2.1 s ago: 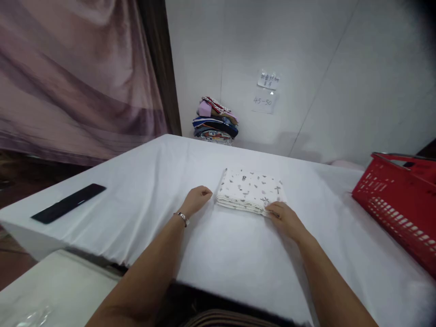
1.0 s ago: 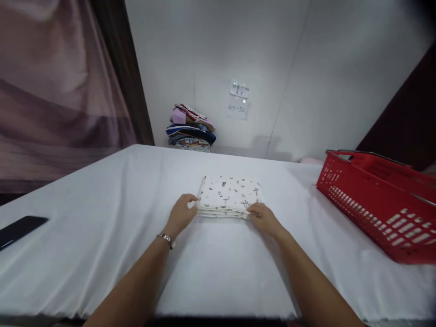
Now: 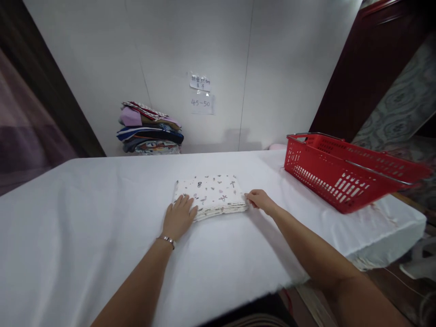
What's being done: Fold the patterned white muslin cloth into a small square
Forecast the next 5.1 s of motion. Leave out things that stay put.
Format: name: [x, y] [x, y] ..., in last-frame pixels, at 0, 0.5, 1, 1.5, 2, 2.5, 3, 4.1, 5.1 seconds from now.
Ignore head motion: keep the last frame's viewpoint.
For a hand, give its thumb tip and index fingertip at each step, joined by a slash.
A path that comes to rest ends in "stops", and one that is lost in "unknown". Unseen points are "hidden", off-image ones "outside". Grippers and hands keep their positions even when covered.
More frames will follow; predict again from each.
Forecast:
right hand: [244, 194]/[249, 200] [241, 200]/[249, 202] [243, 203]/[250, 204] [240, 200]/[249, 204] [240, 202]/[249, 204] [241, 202]/[249, 206] [241, 205]/[251, 207] [239, 198]/[246, 201] [241, 201]/[247, 203]

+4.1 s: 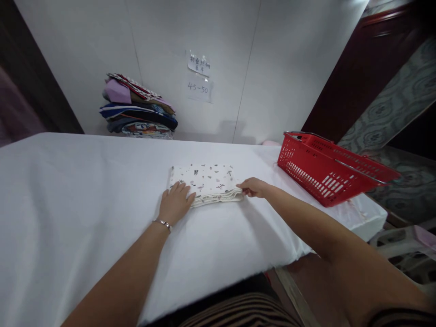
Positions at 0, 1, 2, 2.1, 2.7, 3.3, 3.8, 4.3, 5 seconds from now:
patterned white muslin cloth: [205, 184] [205, 185] [205, 184] [205, 184] [207, 184] [206, 184] [207, 184] [208, 191] [207, 193]
left hand: [193, 194]/[191, 190] [193, 194]/[192, 191] [193, 194]/[191, 193] [192, 194]/[191, 192] [192, 194]/[191, 191] [192, 194]/[190, 190] [179, 191]/[176, 183] [177, 197]/[170, 189] [198, 196]/[190, 185]
right hand: [236, 188]/[242, 191] [237, 191]/[243, 193] [235, 191]/[238, 197] [236, 191]/[237, 196] [239, 188]/[242, 191] [239, 190]/[244, 191] [238, 192]/[243, 196] [241, 199]/[245, 205] [219, 194]/[222, 180]

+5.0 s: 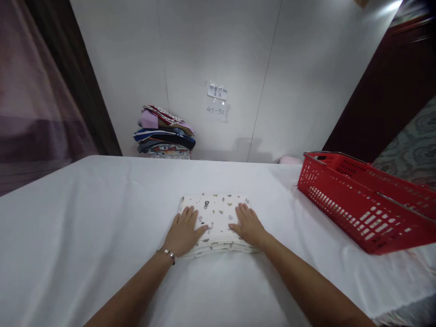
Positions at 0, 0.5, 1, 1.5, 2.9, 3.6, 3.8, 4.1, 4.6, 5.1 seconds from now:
left hand: [207, 227]/[200, 212] [208, 218]/[199, 206] [206, 210]/[196, 199] [206, 210]/[197, 199] [192, 243]/[195, 241] [194, 242]/[196, 246] [193, 242]/[194, 249] [195, 248]/[196, 249] [194, 247]/[196, 250] [192, 249]/[192, 253]
right hand: [229, 226]/[234, 207] [230, 225]/[236, 208] [224, 212]/[232, 195] [228, 207]/[234, 196] [228, 237]/[223, 234] [224, 238]/[225, 246] [224, 240]/[225, 248] [222, 248]/[219, 247] [225, 242]/[220, 246] [224, 248]/[221, 249]

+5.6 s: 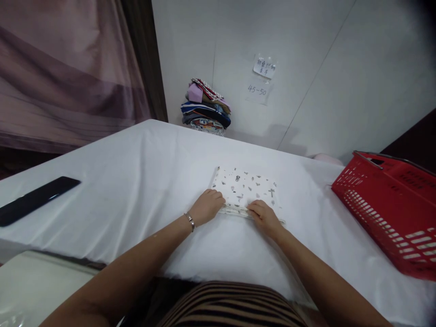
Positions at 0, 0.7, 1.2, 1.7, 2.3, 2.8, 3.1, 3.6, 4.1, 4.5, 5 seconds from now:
left hand: [224, 203]/[223, 206] [240, 223]/[241, 201] [245, 198]/[240, 192] [234, 186]/[230, 177] [221, 184]/[213, 180] [215, 178]/[207, 177] unknown
right hand: [250, 210]/[245, 210] [256, 200]/[250, 198] [254, 196]/[257, 187] [259, 186]/[266, 179] [272, 202]/[276, 193] [266, 215]/[270, 200] [253, 214]/[251, 197] [241, 219]/[238, 205] [210, 197]/[207, 192] [208, 196]/[206, 194] [206, 198]/[206, 194]

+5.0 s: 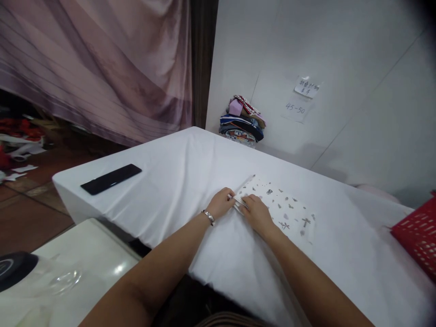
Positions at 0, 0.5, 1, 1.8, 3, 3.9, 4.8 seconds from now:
left hand: [235, 200]/[235, 199] [234, 206]/[235, 199] [233, 203]/[233, 202] [239, 195]/[234, 198] [234, 200]/[234, 191] [236, 193]/[234, 184] [251, 190]/[249, 185]
right hand: [241, 206]/[240, 203] [245, 204]/[241, 201] [242, 210]/[241, 203] [274, 207]/[270, 199] [244, 182]/[249, 175] [305, 207]/[306, 204] [326, 216]/[325, 212]

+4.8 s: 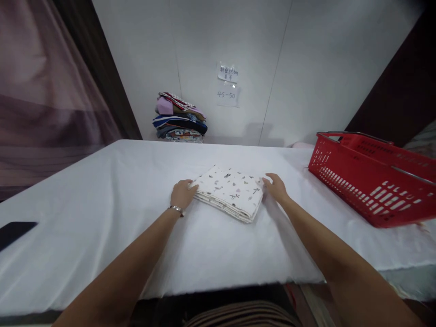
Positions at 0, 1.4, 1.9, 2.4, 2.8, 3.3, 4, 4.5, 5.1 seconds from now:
left hand: [198, 186]/[195, 182] [241, 215]/[245, 215] [246, 216]/[248, 215] [245, 216]/[249, 213] [245, 219]/[251, 211] [244, 216]/[247, 214] [243, 220]/[248, 214] stops
right hand: [263, 180]/[263, 177] [252, 217]/[252, 220] [260, 214]/[263, 220] [254, 217]/[257, 224] [254, 214]/[257, 220] [254, 214]/[256, 222] [253, 214]/[255, 221] [263, 196]/[262, 193] [262, 182]/[266, 178]

